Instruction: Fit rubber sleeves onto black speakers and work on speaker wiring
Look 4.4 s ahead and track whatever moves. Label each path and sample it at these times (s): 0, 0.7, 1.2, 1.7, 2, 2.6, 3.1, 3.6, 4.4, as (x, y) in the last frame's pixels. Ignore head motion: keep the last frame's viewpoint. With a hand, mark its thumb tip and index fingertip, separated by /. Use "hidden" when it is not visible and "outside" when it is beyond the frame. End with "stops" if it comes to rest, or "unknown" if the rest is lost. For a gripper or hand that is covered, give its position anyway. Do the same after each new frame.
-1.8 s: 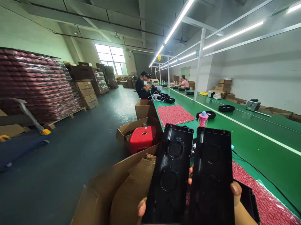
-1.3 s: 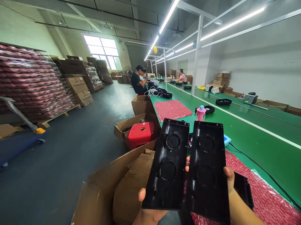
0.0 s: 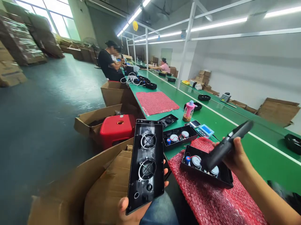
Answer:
black textured speaker cover: (147, 162) (139, 165) (133, 166) (136, 166) (139, 164) (157, 156) (183, 129) (177, 130) (175, 137)
black textured speaker cover: (228, 145) (210, 166) (208, 164) (208, 167) (210, 167) (209, 169) (205, 161) stops
left hand: (119, 201)/(147, 161) (112, 199)/(142, 166) (107, 204)/(138, 169) (113, 201)/(140, 167) (117, 197)/(143, 168) (152, 188)/(154, 157) (168, 145)/(164, 127) (170, 142)/(161, 132) (171, 150)/(159, 134)
right hand: (236, 138)/(224, 138) (206, 189)/(202, 176) (202, 175)/(199, 150) (202, 175)/(198, 152) (203, 175)/(198, 153) (193, 158)/(190, 141) (190, 138)/(180, 119) (185, 138)/(176, 120) (185, 144)/(175, 128)

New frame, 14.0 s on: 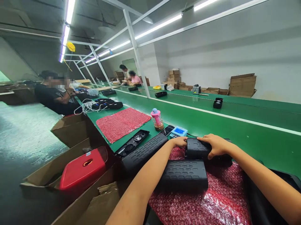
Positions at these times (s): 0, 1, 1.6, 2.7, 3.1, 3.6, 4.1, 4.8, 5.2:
black textured speaker cover: (181, 175) (181, 175) (184, 175) (172, 182) (178, 184) (178, 184) (178, 184) (178, 184) (177, 182)
left hand: (190, 142)/(190, 142) (192, 141)/(191, 139) (168, 194)/(177, 158) (160, 175)/(165, 163) (184, 155)/(190, 147) (181, 151)/(191, 147) (180, 151)/(190, 148) (156, 146)/(160, 137) (145, 159)/(148, 141)
right hand: (209, 159)/(197, 138) (203, 151)/(198, 140) (194, 154)/(194, 151) unknown

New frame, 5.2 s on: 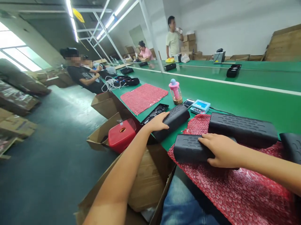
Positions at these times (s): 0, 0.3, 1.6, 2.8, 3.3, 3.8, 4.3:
black textured speaker cover: (205, 150) (205, 147) (205, 146) (206, 144) (206, 144) (206, 144) (206, 153)
left hand: (168, 128)/(169, 112) (169, 125)/(168, 109) (166, 121)/(167, 110) (166, 120)/(167, 110) (166, 120)/(167, 110) (165, 120)/(167, 109) (176, 129)/(172, 113)
right hand: (210, 160)/(199, 141) (207, 153)/(199, 138) (197, 152)/(192, 136) (196, 147)/(192, 133) (196, 147)/(192, 132) (196, 147)/(192, 133) (198, 159)/(188, 142)

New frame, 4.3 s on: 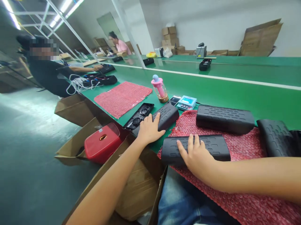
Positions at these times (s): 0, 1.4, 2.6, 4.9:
black textured speaker: (225, 119) (224, 111) (224, 112) (218, 107)
left hand: (163, 129)/(157, 113) (203, 151)/(200, 135) (206, 152)/(200, 136) unknown
right hand: (188, 157)/(177, 141) (216, 112)/(211, 106) (218, 109)/(211, 102) (214, 104)/(212, 100)

